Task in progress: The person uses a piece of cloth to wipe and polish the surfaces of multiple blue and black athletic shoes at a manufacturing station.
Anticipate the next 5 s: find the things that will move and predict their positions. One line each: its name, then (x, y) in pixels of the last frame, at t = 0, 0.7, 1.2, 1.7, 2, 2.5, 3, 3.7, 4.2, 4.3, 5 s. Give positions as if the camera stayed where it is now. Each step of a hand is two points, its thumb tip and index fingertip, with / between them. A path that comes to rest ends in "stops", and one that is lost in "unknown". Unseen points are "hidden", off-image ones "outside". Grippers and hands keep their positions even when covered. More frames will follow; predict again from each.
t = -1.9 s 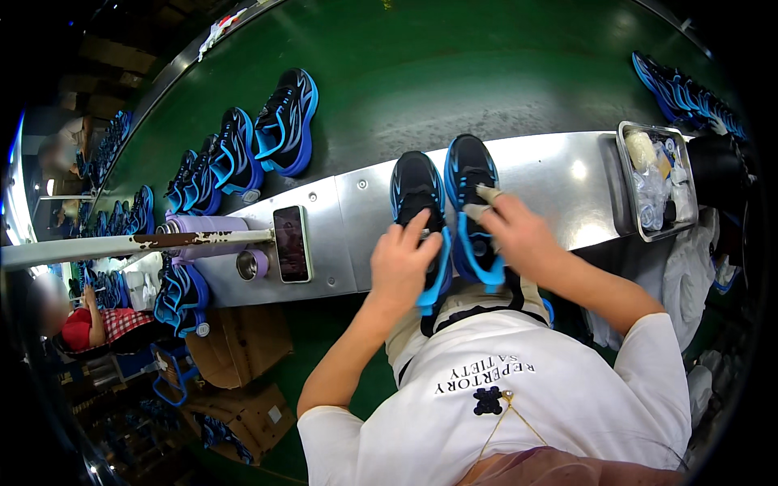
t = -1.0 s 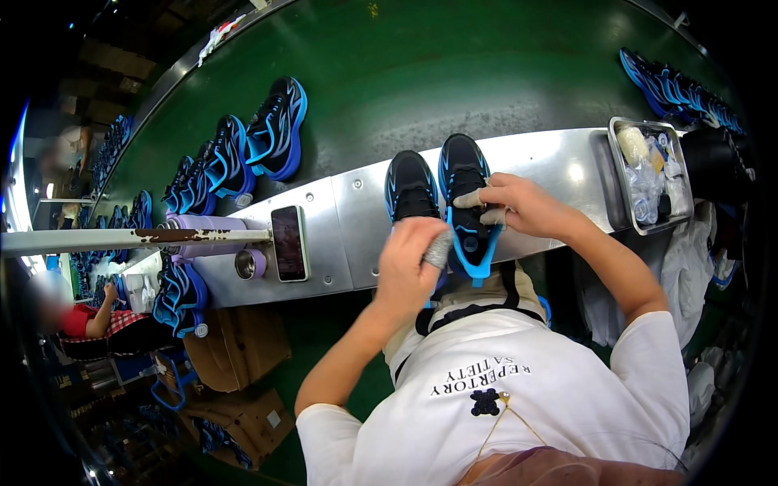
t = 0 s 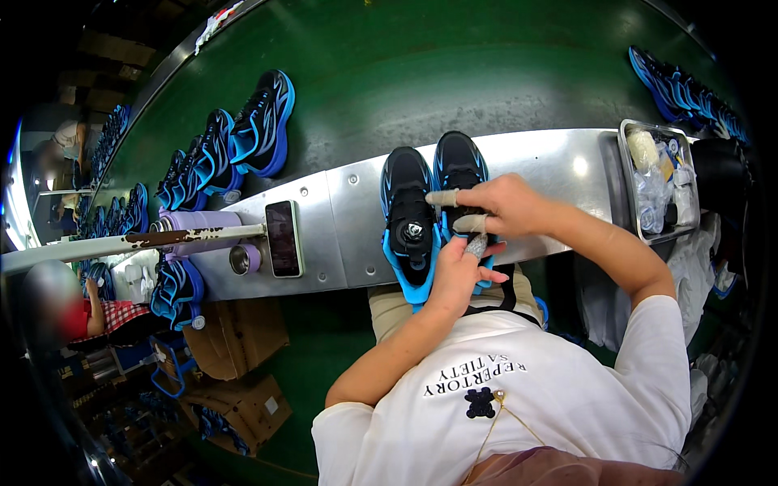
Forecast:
left hand: (477, 246)/(489, 231) (476, 252)/(488, 235) (478, 250)/(489, 235) (472, 258)/(487, 242) (473, 262)/(490, 240) (476, 257)/(491, 239) (477, 252)/(488, 238) (466, 224)/(451, 207) (462, 235)/(458, 213) (462, 236)/(462, 208) (475, 256)/(483, 237)
right hand: (474, 224)/(431, 197) (477, 225)/(426, 199) (472, 233)/(427, 207) (478, 229)/(427, 208) (466, 230)/(433, 196) (465, 234)/(439, 211) (474, 231)/(454, 211) (470, 255)/(474, 180) (462, 244)/(465, 176) (464, 245)/(466, 176) (478, 229)/(463, 199)

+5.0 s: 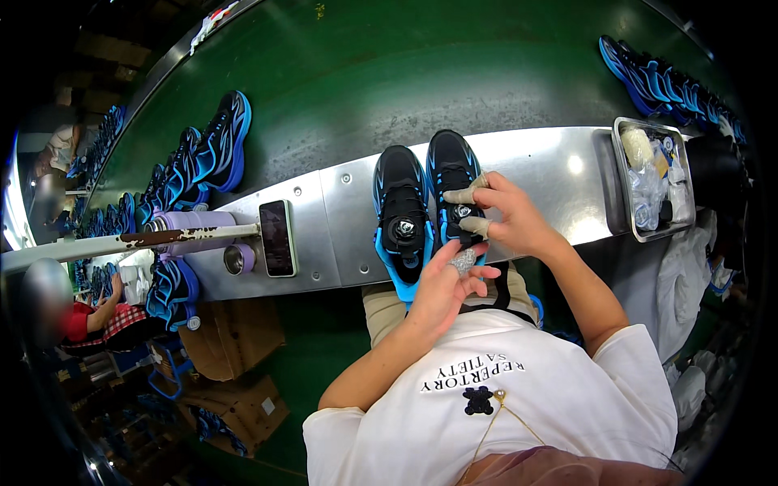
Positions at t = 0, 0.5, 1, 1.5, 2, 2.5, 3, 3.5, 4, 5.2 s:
left hand: (466, 255)/(474, 236) (469, 260)/(478, 247) (421, 238)/(424, 215) (422, 238)/(415, 210) (408, 249)/(422, 234) (422, 244)/(419, 222) (415, 248)/(415, 217) (416, 247)/(417, 220) (418, 241)/(415, 211) (416, 242)/(403, 223)
right hand: (468, 229)/(453, 199) (470, 220)/(458, 188) (406, 178)/(393, 154) (395, 186)/(379, 158) (395, 187)/(379, 158) (393, 188)/(377, 160) (396, 188)/(378, 160) stops

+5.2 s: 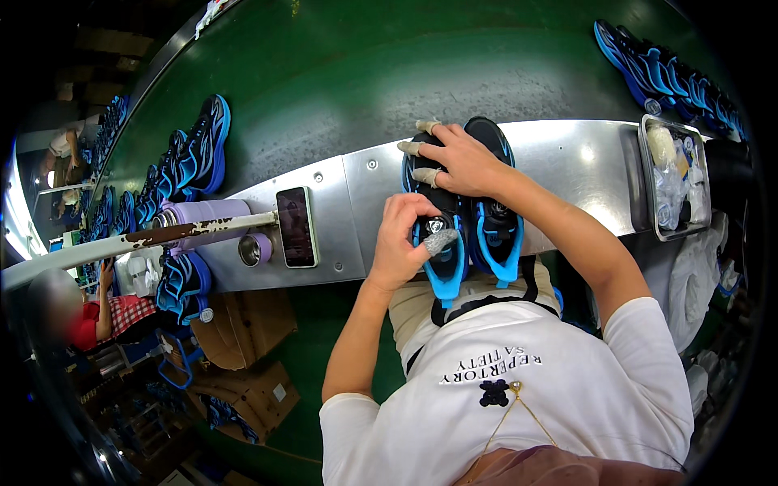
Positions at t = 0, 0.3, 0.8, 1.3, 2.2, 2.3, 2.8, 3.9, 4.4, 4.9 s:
black and blue athletic shoe: (435, 215) (435, 216) (434, 216) (435, 216) (433, 220) (434, 221) (425, 227) (438, 221) (432, 226) (428, 228)
left hand: (445, 234)/(432, 215) (451, 246)/(441, 215) (442, 243)/(443, 217) (433, 233)/(431, 211) (441, 251)/(452, 241) (443, 251)/(453, 240) (446, 253)/(457, 236) (441, 226)/(426, 219) (422, 260)/(438, 249) (430, 259)/(442, 243)
right hand: (425, 174)/(403, 145) (424, 172)/(404, 144) (426, 172)/(404, 145) (424, 173)/(404, 144) (457, 236)/(421, 219) (456, 236)/(421, 219) (451, 232)/(422, 218) (452, 240)/(430, 192) (443, 238)/(426, 216) (448, 233)/(428, 214)

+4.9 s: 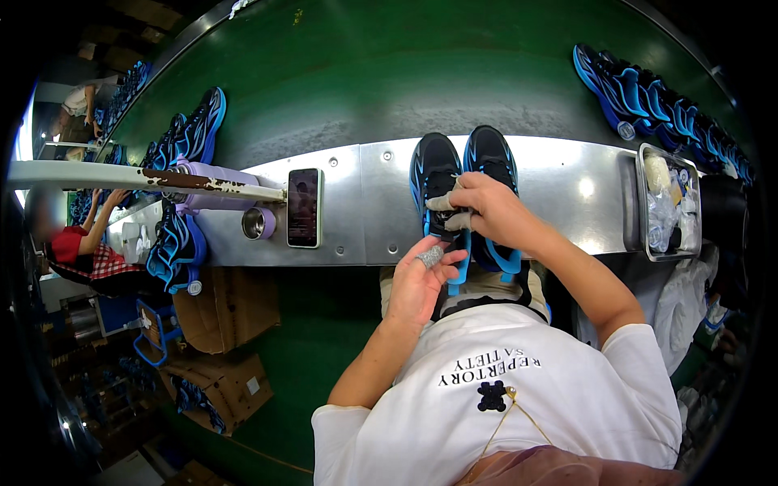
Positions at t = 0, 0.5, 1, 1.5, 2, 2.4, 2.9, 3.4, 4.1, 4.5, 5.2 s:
black and blue athletic shoe: (440, 208) (446, 198) (343, 68) (334, 81) stops
black and blue athletic shoe: (492, 200) (496, 199) (389, 57) (383, 67) stops
black and blue athletic shoe: (598, 89) (598, 89) (598, 89) (598, 89) (598, 89) (592, 85) (433, 203) (437, 208) (441, 215) (443, 218) (453, 218)
black and blue athletic shoe: (622, 95) (622, 95) (622, 95) (622, 95) (622, 95) (621, 95) (507, 221) (513, 230) (517, 225) (535, 242) (543, 239)
left hand: (432, 250)/(445, 237) (497, 259)/(487, 248) (408, 94)/(403, 95) (474, 245)/(481, 223) (468, 250)/(480, 222) (483, 242)/(492, 219) (430, 220)/(400, 191) (434, 203)/(437, 175) (452, 249)/(466, 223) (444, 235)/(455, 208) (483, 258)/(489, 241)
right hand: (453, 225)/(436, 204) (524, 145)/(507, 136) (532, 187)/(515, 170) (490, 265)/(468, 250) (623, 122)/(627, 97) (599, 108)/(608, 103) (492, 287)/(479, 256) (517, 218)/(497, 182) (507, 252)/(492, 225) (522, 237)/(506, 215) (522, 245)/(517, 218)

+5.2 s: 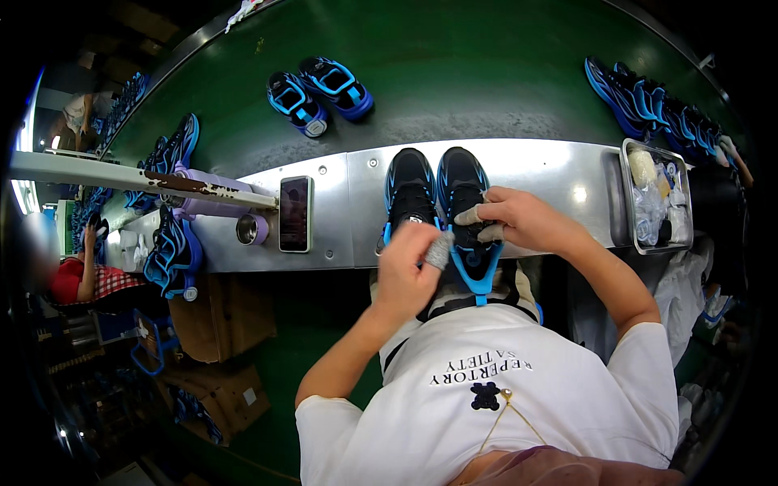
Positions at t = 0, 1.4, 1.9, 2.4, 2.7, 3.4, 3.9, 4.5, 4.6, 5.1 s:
black and blue athletic shoe: (468, 221) (488, 212) (489, 213) (493, 212) (494, 212) (497, 212) (500, 212) (507, 211) (504, 213) (497, 218)
left hand: (439, 253)/(445, 236) (492, 250)/(500, 245) (496, 252)/(508, 245) (501, 251)/(510, 247) (500, 254)/(514, 242) (506, 253)/(519, 243) (512, 252)/(523, 245) (502, 245)/(506, 233) (496, 228)/(495, 218) (498, 234)/(484, 225)
right hand: (480, 240)/(474, 215) (491, 220)/(463, 176) (495, 227)/(461, 192) (498, 227)/(471, 192) (490, 240)/(461, 221) (493, 239)/(467, 218) (508, 235)/(475, 212) (528, 212)/(521, 171) (511, 241)/(507, 183) (496, 245)/(497, 183)

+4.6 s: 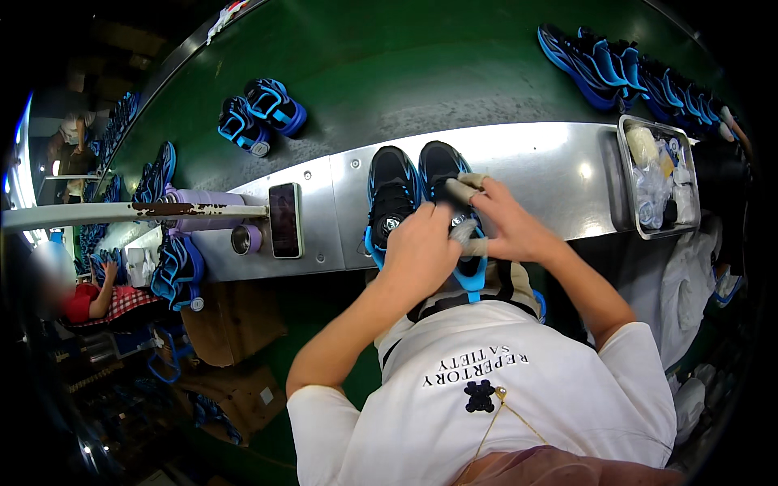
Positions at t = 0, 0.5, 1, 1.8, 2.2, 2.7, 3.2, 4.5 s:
black and blue athletic shoe: (393, 219) (393, 219) (393, 219) (393, 219) (411, 221) (414, 219) (419, 218) (421, 218)
black and blue athletic shoe: (453, 217) (452, 220) (458, 215) (465, 212) (468, 213) (471, 211) (475, 210) (477, 211)
left hand: (445, 234)/(445, 222) (455, 236)/(440, 227) (454, 245)/(459, 216) (454, 261)/(466, 247) (420, 235)/(423, 206) (420, 231)/(419, 205) (424, 237)/(422, 200) (427, 232)/(421, 206)
right hand: (465, 246)/(457, 182) (455, 248)/(450, 182) (473, 248)/(460, 186) (488, 192)/(472, 181) (455, 173)/(442, 165) (440, 175)/(427, 167) stops

